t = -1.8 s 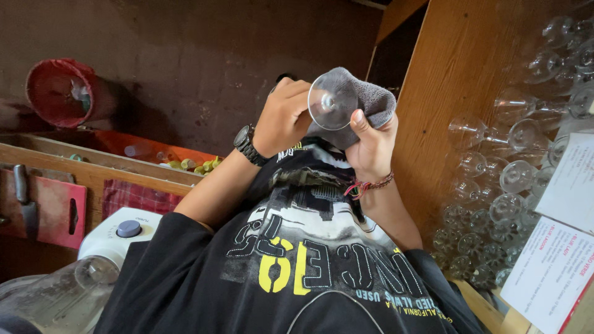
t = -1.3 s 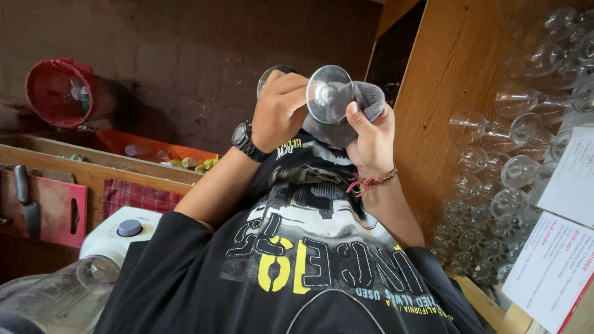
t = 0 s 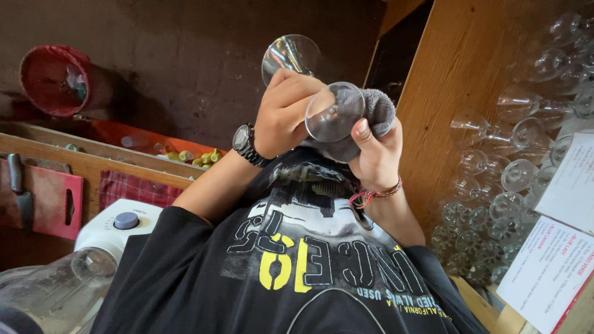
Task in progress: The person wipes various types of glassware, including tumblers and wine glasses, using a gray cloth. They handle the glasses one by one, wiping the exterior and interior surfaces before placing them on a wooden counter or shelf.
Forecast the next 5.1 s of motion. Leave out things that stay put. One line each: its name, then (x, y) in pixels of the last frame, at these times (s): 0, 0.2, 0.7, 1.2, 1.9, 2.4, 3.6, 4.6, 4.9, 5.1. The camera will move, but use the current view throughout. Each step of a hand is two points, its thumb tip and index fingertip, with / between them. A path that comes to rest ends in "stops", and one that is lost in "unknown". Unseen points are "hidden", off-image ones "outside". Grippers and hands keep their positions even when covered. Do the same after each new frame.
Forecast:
clear martini glass: (314, 91) (313, 91) (322, 100) (327, 132) (322, 132) (325, 143) (333, 151) (322, 146) (326, 147) (296, 145)
gray cloth: (362, 119) (364, 120) (357, 123) (355, 163) (354, 160) (355, 178) (356, 184) (357, 172) (384, 167) (347, 157)
left hand: (328, 112)/(329, 102) (327, 110)/(334, 98) (329, 110)/(327, 103) (331, 144)/(341, 136) (327, 144)/(337, 139) (330, 153)/(342, 150) (333, 157)/(346, 155) (329, 164)/(343, 156) (330, 155)/(339, 149) (330, 167)/(335, 159)
right hand: (359, 122)/(352, 101) (362, 115)/(353, 102) (370, 111)/(361, 105) (364, 145)/(360, 136) (372, 138)/(361, 134) (354, 162)/(346, 160) (360, 166)/(352, 163) (345, 172)/(343, 163) (377, 177)/(370, 154) (308, 187)/(343, 140)

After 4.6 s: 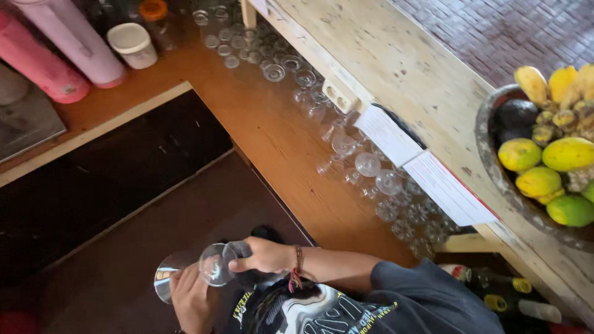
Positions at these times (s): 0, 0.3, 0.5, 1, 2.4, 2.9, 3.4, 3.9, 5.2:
clear martini glass: (197, 271) (205, 272) (185, 297) (190, 287) (185, 302) hidden hidden hidden (191, 293)
gray cloth: (238, 258) (239, 235) (215, 256) (225, 266) (204, 276) (200, 291) (204, 286) (209, 287) (215, 285)
left hand: (214, 274)/(214, 259) (214, 273)/(213, 263) (223, 278)/(220, 270) (240, 279)/(236, 271) (226, 281)/(221, 273) (221, 282)/(216, 272) (210, 287)/(205, 277) (212, 293)/(212, 287) (213, 289)/(209, 276)
right hand: (230, 266)/(225, 266) (240, 243)/(226, 240) (217, 298)/(203, 252) (224, 285)/(226, 267) (207, 302)/(192, 261) (213, 316)/(187, 278) (218, 300)/(194, 272) (222, 282)/(194, 272) (219, 286)/(208, 280)

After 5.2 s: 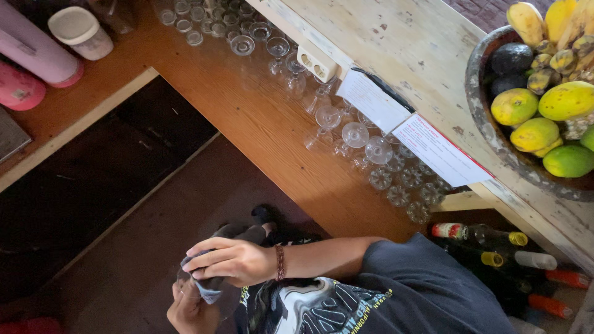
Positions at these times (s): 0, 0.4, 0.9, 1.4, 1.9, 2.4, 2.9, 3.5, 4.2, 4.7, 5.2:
clear martini glass: (187, 288) (188, 287) (186, 286) (188, 292) (181, 263) (187, 239) (205, 234) (213, 221) (226, 217) (226, 234) (222, 206)
gray cloth: (208, 280) (211, 279) (205, 285) (209, 287) (200, 255) (203, 233) (217, 231) (223, 213) (227, 229) (223, 236) (224, 212)
left hand: (210, 281)/(204, 269) (207, 284)/(195, 269) (207, 284)/(193, 268) (207, 288)/(196, 274) (186, 268)/(183, 254) (192, 252)/(189, 236) (208, 255)/(197, 239) (224, 248)/(206, 227) (166, 290)/(155, 279) unknown
right hand: (213, 280)/(199, 276) (214, 281)/(199, 276) (216, 294)/(188, 277) (215, 286)/(196, 284) (207, 260)/(181, 240) (194, 239)/(183, 231) (214, 242)/(208, 234) (219, 222)/(212, 216) (222, 214)/(216, 209) (222, 229)/(215, 222) (231, 223)/(229, 219)

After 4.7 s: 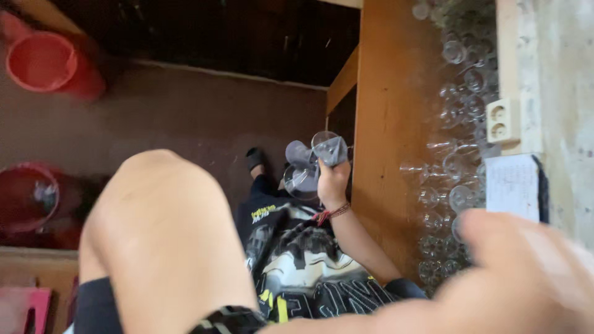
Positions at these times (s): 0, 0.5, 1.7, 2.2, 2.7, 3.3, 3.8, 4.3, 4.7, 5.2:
clear martini glass: (318, 161) (339, 143) (318, 170) (328, 165) (316, 151) (301, 128) (286, 129) (260, 128) (232, 132) (267, 131)
gray cloth: (316, 160) (335, 148) (320, 177) (332, 170) (320, 159) (308, 136) (308, 140) (318, 124) (271, 134) (322, 138)
right hand: (321, 155)/(323, 146) (329, 160)/(331, 156) (309, 171)/(311, 164) (326, 163)/(327, 157) (312, 155)/(312, 144) (302, 132)/(303, 125) (300, 138)/(301, 130) (333, 132)/(327, 119) (256, 189)/(242, 164) (361, 134)/(339, 109)

